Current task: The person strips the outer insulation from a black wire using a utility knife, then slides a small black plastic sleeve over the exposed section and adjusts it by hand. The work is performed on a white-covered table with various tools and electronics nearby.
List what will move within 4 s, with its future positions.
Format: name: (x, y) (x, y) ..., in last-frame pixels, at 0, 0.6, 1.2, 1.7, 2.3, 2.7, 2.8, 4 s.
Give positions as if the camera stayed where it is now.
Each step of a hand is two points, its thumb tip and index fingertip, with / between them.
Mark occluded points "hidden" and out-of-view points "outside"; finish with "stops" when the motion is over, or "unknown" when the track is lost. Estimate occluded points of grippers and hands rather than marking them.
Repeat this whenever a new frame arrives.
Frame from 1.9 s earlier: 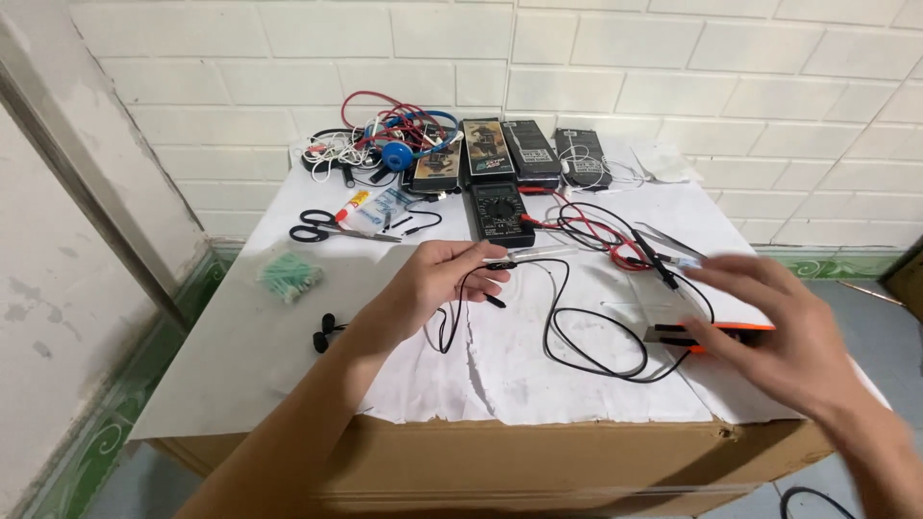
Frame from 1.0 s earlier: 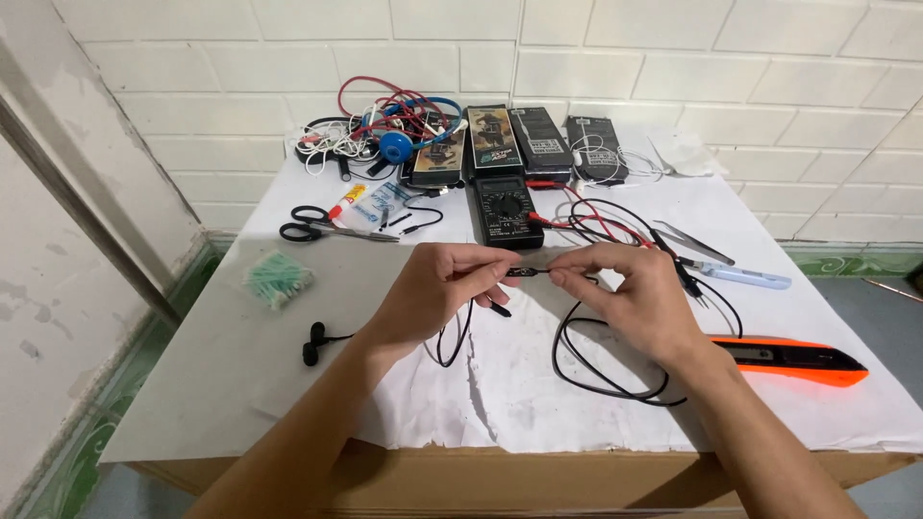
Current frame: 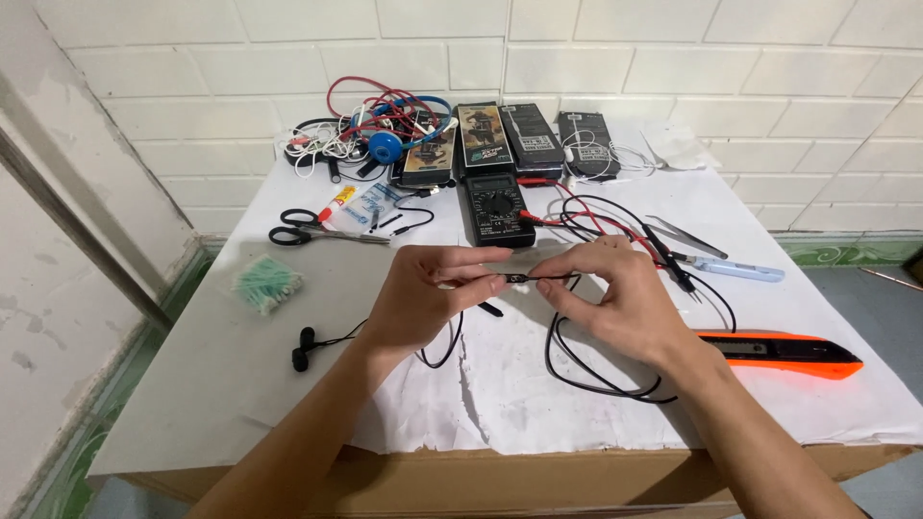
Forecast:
black wired earphones: (518, 278) (519, 281) (508, 296) (510, 267) (510, 261) (506, 272) (506, 280) (521, 260)
left hand: (498, 287)/(503, 252) (497, 288)/(502, 250) (492, 296)/(507, 276) (493, 272)/(502, 244) (491, 276)/(495, 235) (486, 275)/(497, 261) (490, 278)/(502, 268) (518, 281)/(519, 253)
right hand: (547, 291)/(534, 275) (543, 290)/(531, 279) (525, 301)/(524, 298) (529, 274)/(525, 272) (533, 266)/(523, 263) (525, 278)/(525, 274) (524, 287)/(527, 284) (546, 264)/(536, 249)

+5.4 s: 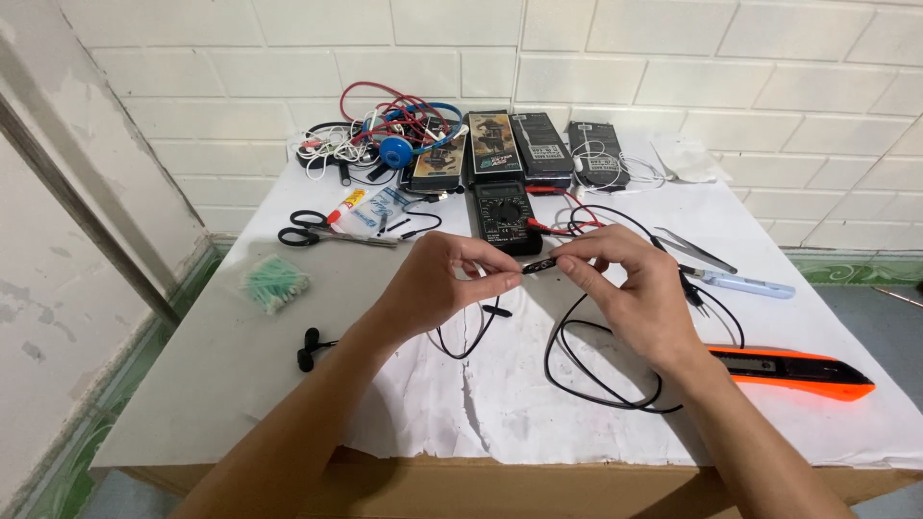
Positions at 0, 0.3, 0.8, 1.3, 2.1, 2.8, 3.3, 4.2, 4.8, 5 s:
right hand: (562, 265)/(554, 252) (563, 262)/(555, 251) (560, 266)/(552, 252) (562, 264)/(555, 254) (563, 262)/(557, 254) (555, 264)/(550, 254) (550, 276)/(539, 272) (550, 264)/(540, 268) (558, 255)/(547, 273) (559, 252)/(548, 274)

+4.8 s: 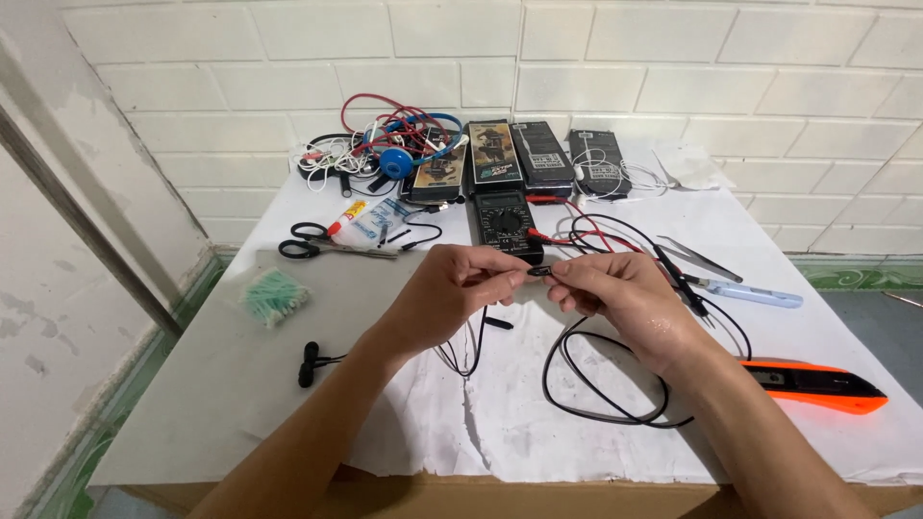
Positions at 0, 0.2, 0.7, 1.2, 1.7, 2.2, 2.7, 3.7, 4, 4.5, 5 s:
black wired earphones: (539, 270) (539, 269) (535, 258) (538, 261) (535, 267) (519, 294) (518, 282) (465, 310) (458, 308) (445, 313) (444, 319)
left hand: (512, 284)/(525, 272) (512, 280)/(525, 269) (503, 267)/(516, 259) (507, 269)/(520, 264) (506, 275)/(518, 271) (493, 297)/(502, 293) (440, 301)/(447, 280) (225, 336)/(231, 324) (219, 319)/(190, 302) (215, 386)/(207, 364) (164, 327)/(176, 309)
right hand: (561, 269)/(550, 286) (562, 265)/(552, 288) (571, 238)/(550, 270) (566, 258)/(556, 266) (554, 270)/(561, 288) (532, 299)/(544, 302) (529, 308)/(541, 278) (542, 344)/(543, 275) (534, 337)/(519, 304) (414, 477)/(407, 414) (417, 481)/(410, 425)

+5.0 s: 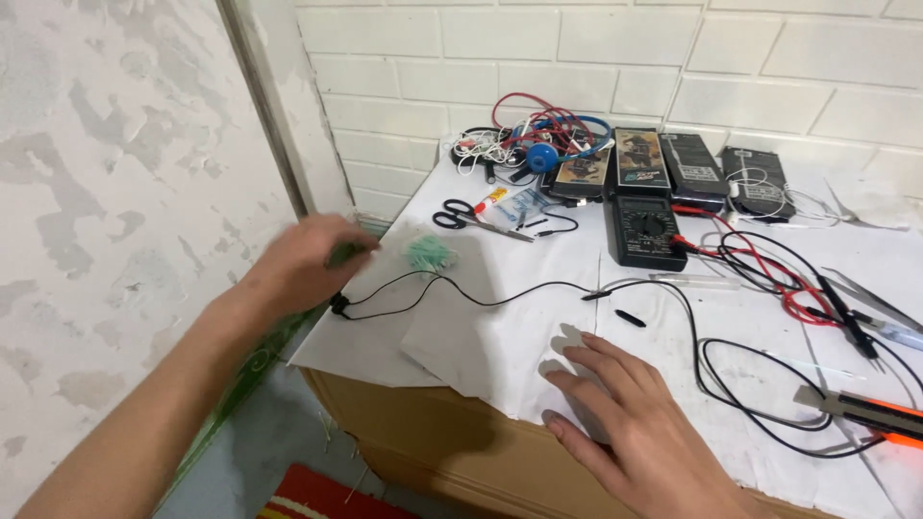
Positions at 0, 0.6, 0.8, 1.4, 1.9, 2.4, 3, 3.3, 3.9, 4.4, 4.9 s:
black wired earphones: (596, 296) (582, 299) (569, 306) (610, 298) stops
small black plastic sleeve: (630, 319) (630, 319) (630, 319) (630, 319) (638, 363) (649, 419) (709, 441) (694, 422) (651, 394) stops
green cotton swab: (785, 362) (785, 362) (785, 362) (785, 362) (785, 362) (785, 362) (785, 362) (785, 362) (785, 362) (782, 285) (779, 180)
left hand: (362, 257)/(371, 246) (314, 290)/(322, 276) (298, 271)/(308, 271) (539, 271)/(545, 253) (609, 281)/(614, 237) (630, 425)/(638, 424) (697, 439)/(715, 456) (660, 424)/(678, 446) (617, 435)/(636, 350) (619, 388)/(634, 346) (630, 404)/(635, 372)
right hand: (549, 430)/(546, 383) (547, 432)/(544, 390) (546, 429)/(542, 388) (723, 360)/(712, 335) (661, 333)/(664, 325) (700, 436)/(708, 418) (726, 468)/(730, 428) (710, 443)/(712, 413) (676, 425)/(696, 369) (812, 350)/(817, 347) (780, 160)/(756, 154)

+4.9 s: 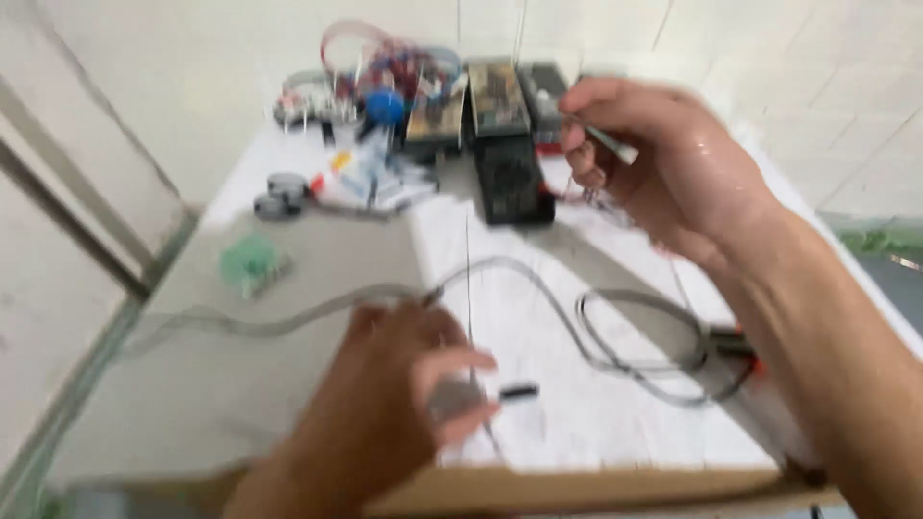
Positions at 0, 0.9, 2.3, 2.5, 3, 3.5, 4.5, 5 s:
small black plastic sleeve: (518, 392) (518, 392) (498, 347) stops
green cotton swab: (594, 133) (504, 345) (496, 321) (500, 319) (512, 322) (523, 327) (528, 322) (513, 330)
left hand: (490, 412)/(490, 373) (497, 412)/(483, 391) (478, 358)/(476, 341) (479, 359)/(477, 344) (482, 361)/(479, 352) (476, 359)/(478, 350) stops
right hand: (592, 109)/(567, 104) (516, 361)/(506, 347) (504, 334)/(497, 324) (502, 338)/(501, 326) (517, 329)/(517, 326) (529, 335)/(521, 323) (534, 334)/(526, 324) (525, 339)/(513, 334)

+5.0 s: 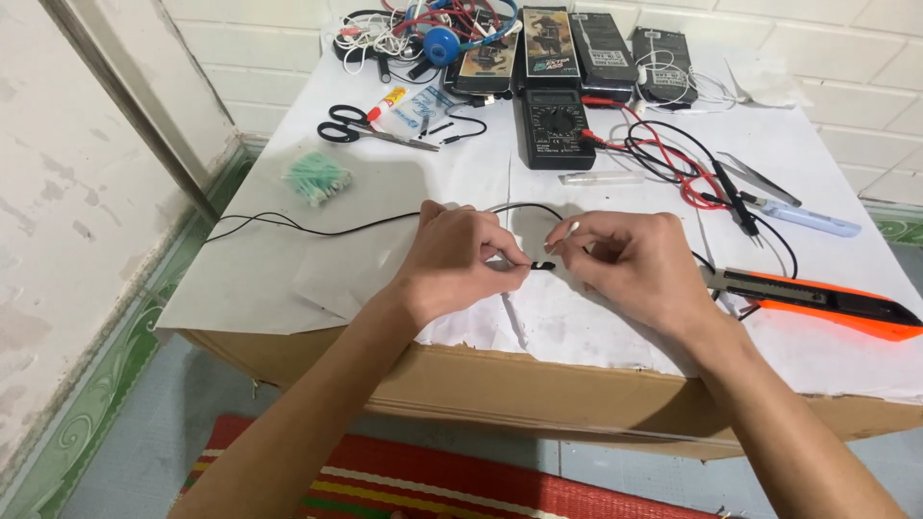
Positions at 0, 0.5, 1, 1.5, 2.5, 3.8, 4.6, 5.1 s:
green cotton swab: (560, 245) (576, 241) (571, 245) (573, 238) (562, 247) (570, 246) (581, 237) (599, 233)
right hand: (569, 257)/(559, 251) (576, 257)/(570, 246) (574, 264)/(565, 248) (580, 256)/(565, 241) (563, 261)/(556, 254) (570, 260)/(565, 255) (589, 243)/(577, 237) (605, 238)/(595, 228)

